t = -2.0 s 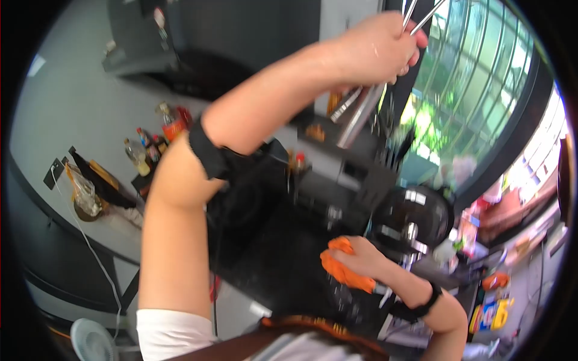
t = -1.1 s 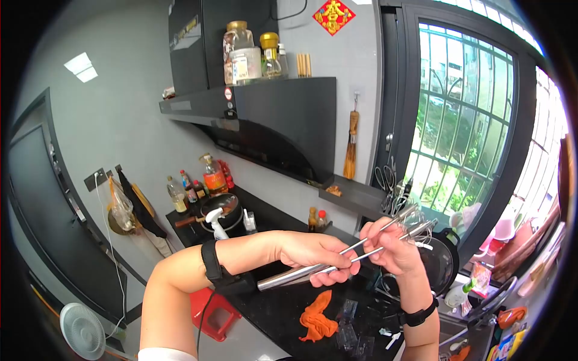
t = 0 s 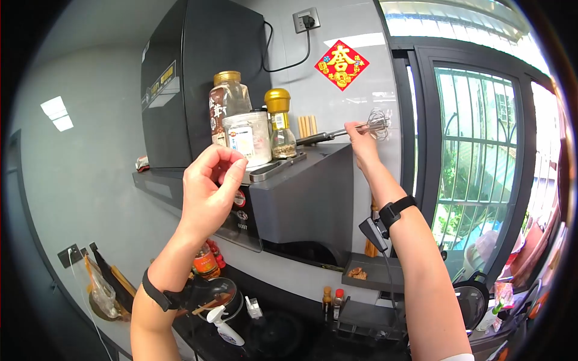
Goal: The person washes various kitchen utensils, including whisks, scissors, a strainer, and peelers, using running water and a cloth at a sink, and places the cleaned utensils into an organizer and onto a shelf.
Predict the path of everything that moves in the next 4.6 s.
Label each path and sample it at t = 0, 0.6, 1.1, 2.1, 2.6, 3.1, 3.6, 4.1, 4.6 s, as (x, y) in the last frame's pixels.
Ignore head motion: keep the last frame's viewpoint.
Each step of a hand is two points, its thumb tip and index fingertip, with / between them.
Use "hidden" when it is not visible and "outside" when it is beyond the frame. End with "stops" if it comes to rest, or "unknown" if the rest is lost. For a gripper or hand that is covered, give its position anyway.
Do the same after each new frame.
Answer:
wire whisk with dark handle: (341, 133) (342, 120) (324, 112) (332, 149) (332, 131) (346, 125) (328, 130) (331, 136) (329, 135)
wire whisk with dark handle: (345, 134) (345, 122) (329, 116) (332, 143) stops
right hand: (346, 122)/(349, 125) (349, 106)/(347, 108) (319, 111)/(316, 107) (354, 104)/(345, 122) (359, 125)/(359, 110) (381, 123)/(382, 116) (347, 125)/(351, 121) (354, 142)/(366, 122) (351, 151)/(361, 128)

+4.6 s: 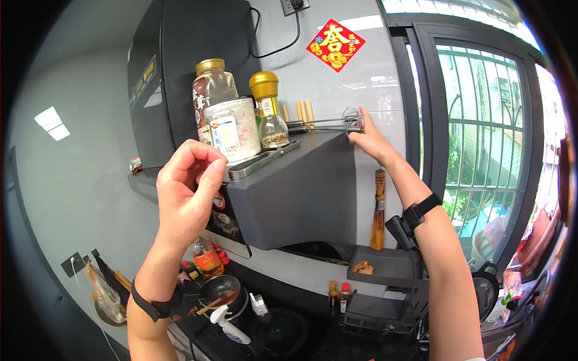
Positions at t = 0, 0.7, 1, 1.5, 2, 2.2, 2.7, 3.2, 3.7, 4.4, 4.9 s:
metal tongs: (263, 160) (259, 163) (328, 100) hidden hidden hidden hidden hidden hidden hidden hidden
teal stirrer with flower end: hidden hidden hidden hidden outside outside outside outside (504, 346) hidden (506, 344)
red silicone brush with clear handle: hidden hidden hidden hidden outside outside outside outside (487, 359) hidden (493, 356)
left hand: (221, 158)/(219, 162) (216, 157)/(216, 161) (215, 159)/(213, 161) (216, 164)/(212, 165) (131, 227)/(157, 233) (287, 349)/(290, 341) outside outside outside (509, 334)/(509, 341) (491, 350)/(489, 356)
right hand: (350, 137)/(361, 111) (277, 154)/(261, 146) (334, 102)/(332, 101) (308, 132)/(308, 124) (496, 302)/(495, 288) outside (451, 360)/(451, 358) outside (496, 348)/(494, 350) unknown

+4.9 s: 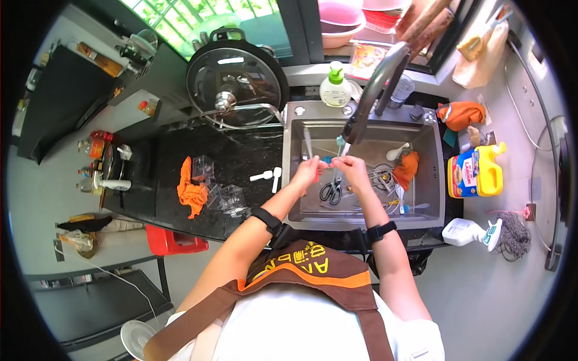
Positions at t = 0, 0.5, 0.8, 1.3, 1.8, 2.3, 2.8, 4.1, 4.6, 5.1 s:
orange cloth: (191, 190) (191, 190) (191, 190) (191, 190) (191, 190) (190, 189) (157, 166) (207, 188) (143, 191) (143, 217)
teal stirrer with flower end: (340, 153) hidden hidden hidden (385, 202) (256, 193) (191, 173) (205, 235) (133, 118) (98, 72)
red silicone brush with clear handle: (327, 165) (327, 176) (326, 184) (325, 202) (242, 198) (202, 195) (200, 207) stops
small pink-handled knife: (309, 146) (295, 180) hidden hidden hidden hidden hidden hidden hidden hidden
left hand: (319, 153)/(327, 163) (319, 208)/(315, 209) (307, 187)/(312, 190) (306, 219)/(308, 223) (224, 202)/(230, 200) (184, 198)/(184, 204) (141, 178)/(140, 170) (180, 180)/(180, 175) (110, 189)/(116, 184) (114, 204)/(117, 199)
right hand: (335, 160)/(335, 159) (375, 206)/(374, 207) (359, 222)/(359, 218) (358, 185)/(351, 182) (386, 185)/(387, 187) (273, 177)/(274, 176) (204, 149)/(205, 149) (193, 204)/(189, 201) (128, 100)/(128, 98) (91, 66)/(91, 63)

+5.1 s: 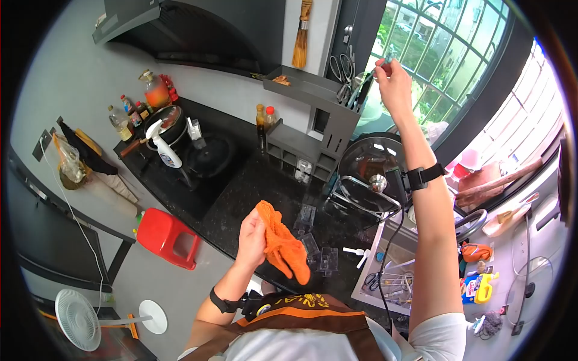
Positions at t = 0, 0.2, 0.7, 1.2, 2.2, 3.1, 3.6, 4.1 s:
orange cloth: (282, 244) (268, 225) (271, 220) (243, 205) (312, 251) (347, 250) (316, 221) (309, 217)
teal stirrer with flower end: (370, 78) (366, 81) (356, 95) hidden hidden (347, 102) (347, 102) hidden
red silicone brush with clear handle: (282, 249) (282, 249) (282, 249) (282, 249) (330, 252) (401, 102) (368, 86) (363, 90)
left hand: (266, 210)/(275, 208) (259, 203)/(270, 202) (262, 193)/(273, 193) (226, 183)/(236, 182) (311, 249)/(311, 237) (334, 225)/(339, 220) (315, 214)/(320, 210) (309, 208)/(316, 205)
right hand: (379, 67)/(379, 64) (372, 72)/(373, 70) (353, 102)/(359, 88) (343, 153)/(343, 145) (337, 264)/(338, 260) (402, 99)/(406, 93) (369, 85)/(377, 78) (365, 87)/(368, 83)

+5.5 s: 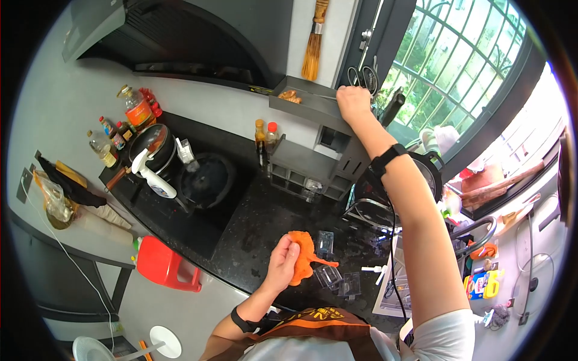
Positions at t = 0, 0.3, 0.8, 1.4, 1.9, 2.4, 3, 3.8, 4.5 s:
orange cloth: (302, 256) (305, 256) (315, 265) (285, 263) (349, 265) (420, 290) (391, 291) (428, 266) (417, 273)
red silicone brush with clear handle: (330, 97) (331, 99) (321, 95) (307, 162) (316, 170) stops
black-handled scissors: (389, 286) (389, 286) (389, 286) (389, 286) (389, 286) (389, 286) (398, 278) (433, 277) (435, 291)
left hand: (296, 242)/(304, 236) (298, 240)/(306, 235) (304, 248)/(312, 240) (265, 256)/(279, 242) (317, 258)/(340, 242) (421, 271)/(420, 270) (392, 280)/(384, 273) (431, 264)/(429, 254) (422, 259)/(418, 269)
right hand: (345, 97)/(345, 93) (346, 100)/(347, 99) (347, 116)/(349, 114) (318, 167)/(317, 167) (353, 281)/(352, 280) (412, 281)/(412, 286) (399, 276)/(397, 279) (436, 276)/(428, 280) (440, 290)/(430, 298)

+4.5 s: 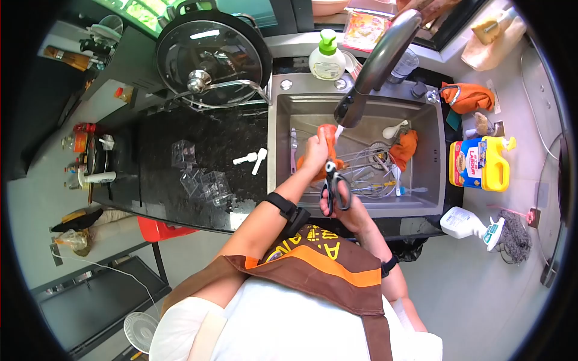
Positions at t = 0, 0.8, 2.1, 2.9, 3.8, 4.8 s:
orange cloth: (323, 149) (309, 174) (269, 200) (258, 206) (213, 183) (210, 176)
black-handled scissors: (333, 180) (319, 159) hidden (266, 171) (43, 86) (64, 72)
left hand: (319, 125)/(328, 141) (313, 159)/(311, 154) (257, 193)/(265, 172) (253, 172)/(254, 162) (207, 166)/(217, 167) (207, 160)/(214, 157)
right hand: (346, 179)/(326, 194) (327, 172)/(333, 166) (370, 166)/(375, 162) (261, 175)/(262, 173) unknown

